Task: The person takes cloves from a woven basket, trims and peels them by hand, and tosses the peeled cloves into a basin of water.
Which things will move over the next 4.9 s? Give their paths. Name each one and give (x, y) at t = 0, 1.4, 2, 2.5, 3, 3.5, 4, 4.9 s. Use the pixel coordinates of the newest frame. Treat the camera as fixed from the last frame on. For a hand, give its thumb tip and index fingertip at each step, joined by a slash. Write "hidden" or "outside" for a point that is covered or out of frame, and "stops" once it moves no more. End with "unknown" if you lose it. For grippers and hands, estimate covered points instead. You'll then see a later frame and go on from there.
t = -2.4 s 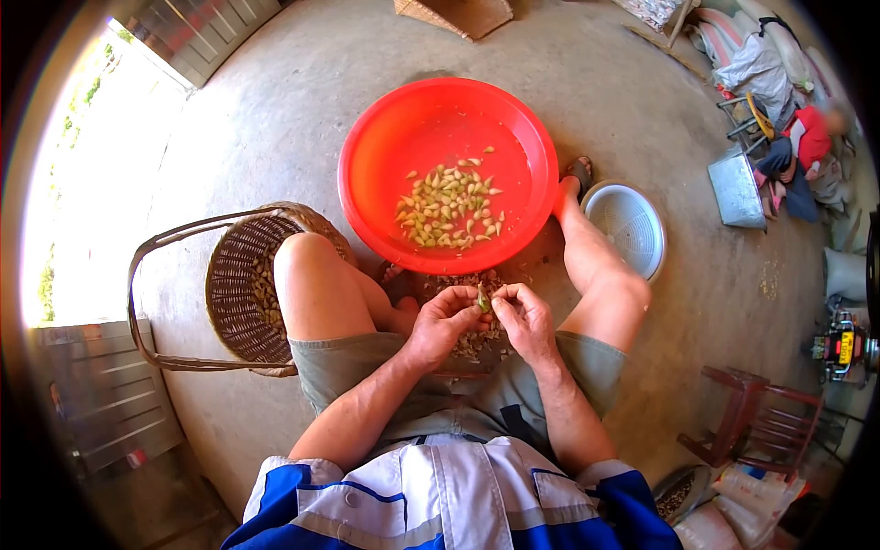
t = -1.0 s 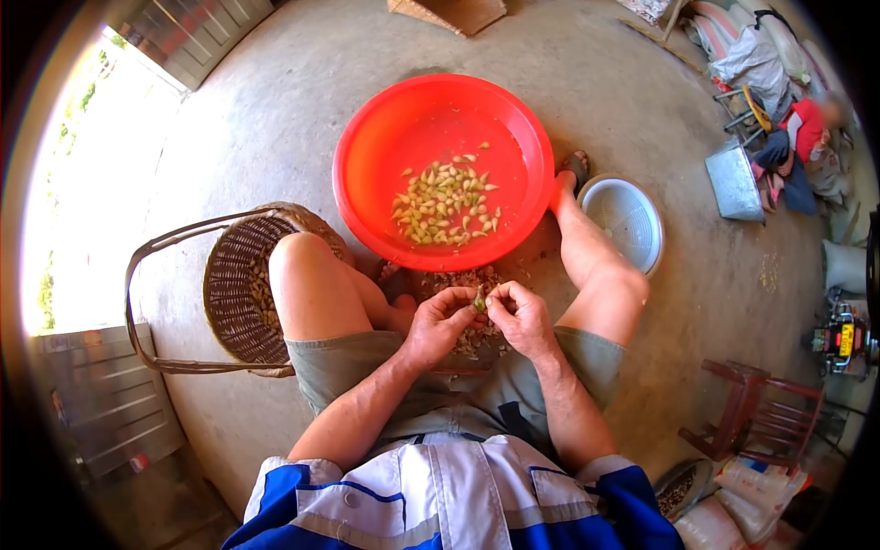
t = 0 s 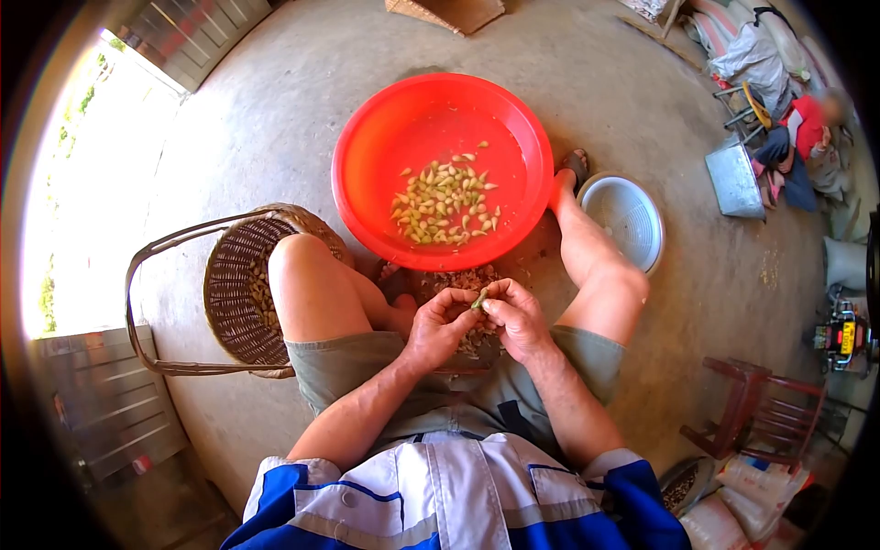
right hand: (488, 299)/(489, 292) (484, 302)/(484, 292) (484, 299)/(489, 298) (485, 306)/(491, 305) (479, 311)/(484, 311) (507, 291)/(511, 290) (482, 299)/(485, 299) (491, 296)/(490, 298)

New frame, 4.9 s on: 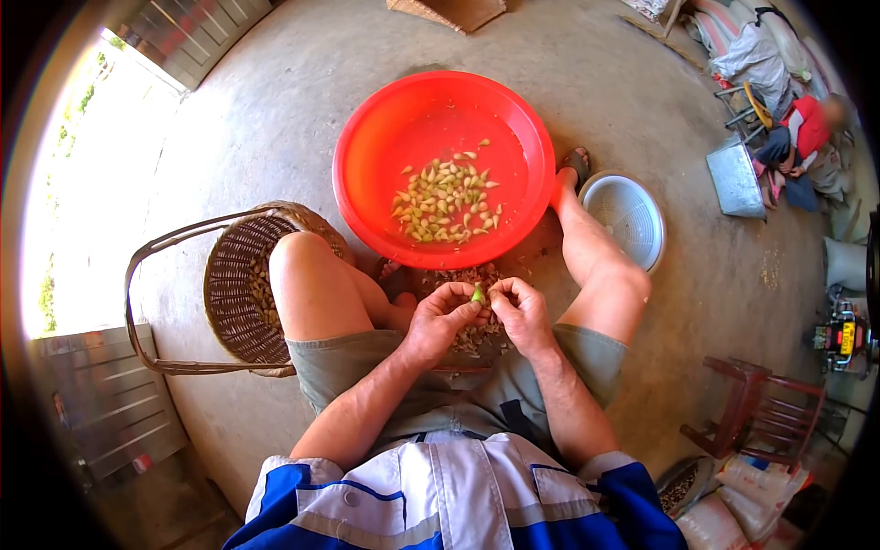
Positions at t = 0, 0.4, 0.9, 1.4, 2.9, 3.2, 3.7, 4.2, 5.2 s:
left hand: (473, 303)/(476, 292) (477, 305)/(474, 293) (475, 303)/(476, 286) (475, 308)/(478, 291) (475, 306)/(476, 287) (476, 310)/(477, 291) (478, 305)/(480, 292) (469, 298)/(471, 291) (455, 290)/(460, 283)

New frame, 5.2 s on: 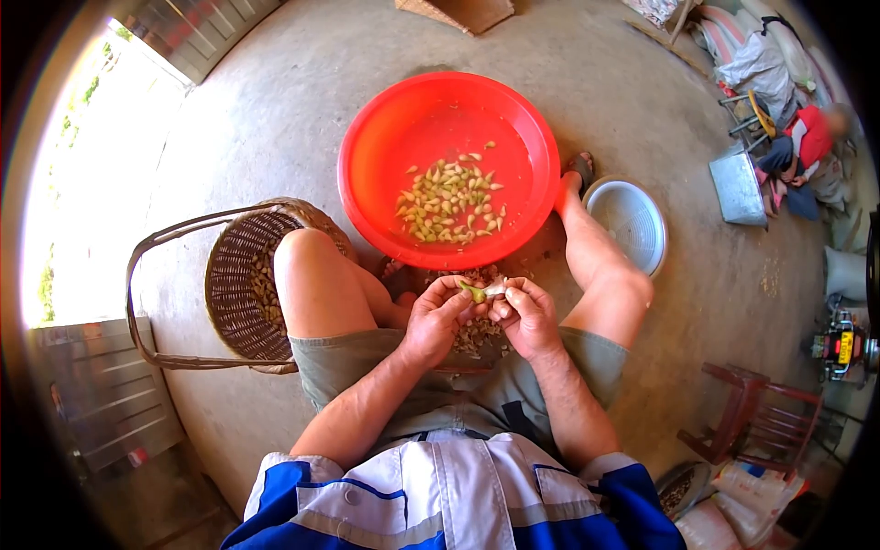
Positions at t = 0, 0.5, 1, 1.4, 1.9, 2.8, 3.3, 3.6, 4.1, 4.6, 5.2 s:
left hand: (461, 291)/(466, 284) (468, 296)/(472, 283) (476, 304)/(475, 289) (475, 300)/(476, 287) (477, 304)/(478, 292) (469, 297)/(476, 285) (473, 299)/(474, 286) (475, 301)/(478, 288) (456, 286)/(458, 282) stops
right hand: (512, 289)/(508, 289) (494, 302)/(492, 298) (489, 304)/(488, 301) (491, 302)/(490, 301) (492, 299)/(492, 300) (497, 294)/(494, 298) (490, 296)/(490, 294) (498, 292)/(496, 296) (506, 293)/(503, 294) (486, 298)/(486, 293) (499, 297)/(498, 289)

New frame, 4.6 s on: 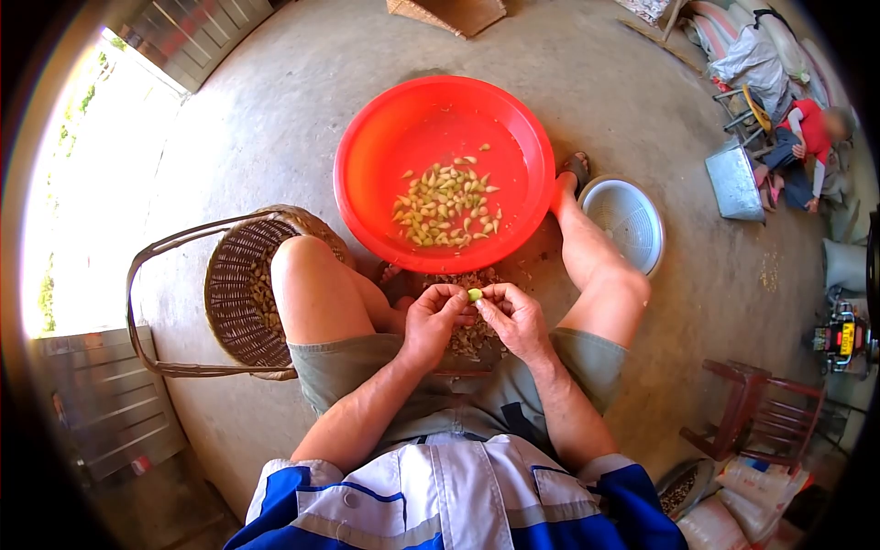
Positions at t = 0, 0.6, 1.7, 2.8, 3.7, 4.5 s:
pale garlic clove: hidden hidden hidden hidden (428, 270) (483, 302)
left hand: (459, 293)/(462, 293) (457, 290)/(465, 292) (263, 261)/(263, 254) (352, 314)/(351, 312) (414, 273)/(412, 263) (473, 305)/(475, 301)
right hand: (482, 301)/(482, 296) (495, 300)/(494, 291) (465, 352)/(459, 347) (449, 339)/(444, 336) (467, 311)/(464, 301) (490, 300)/(485, 295)

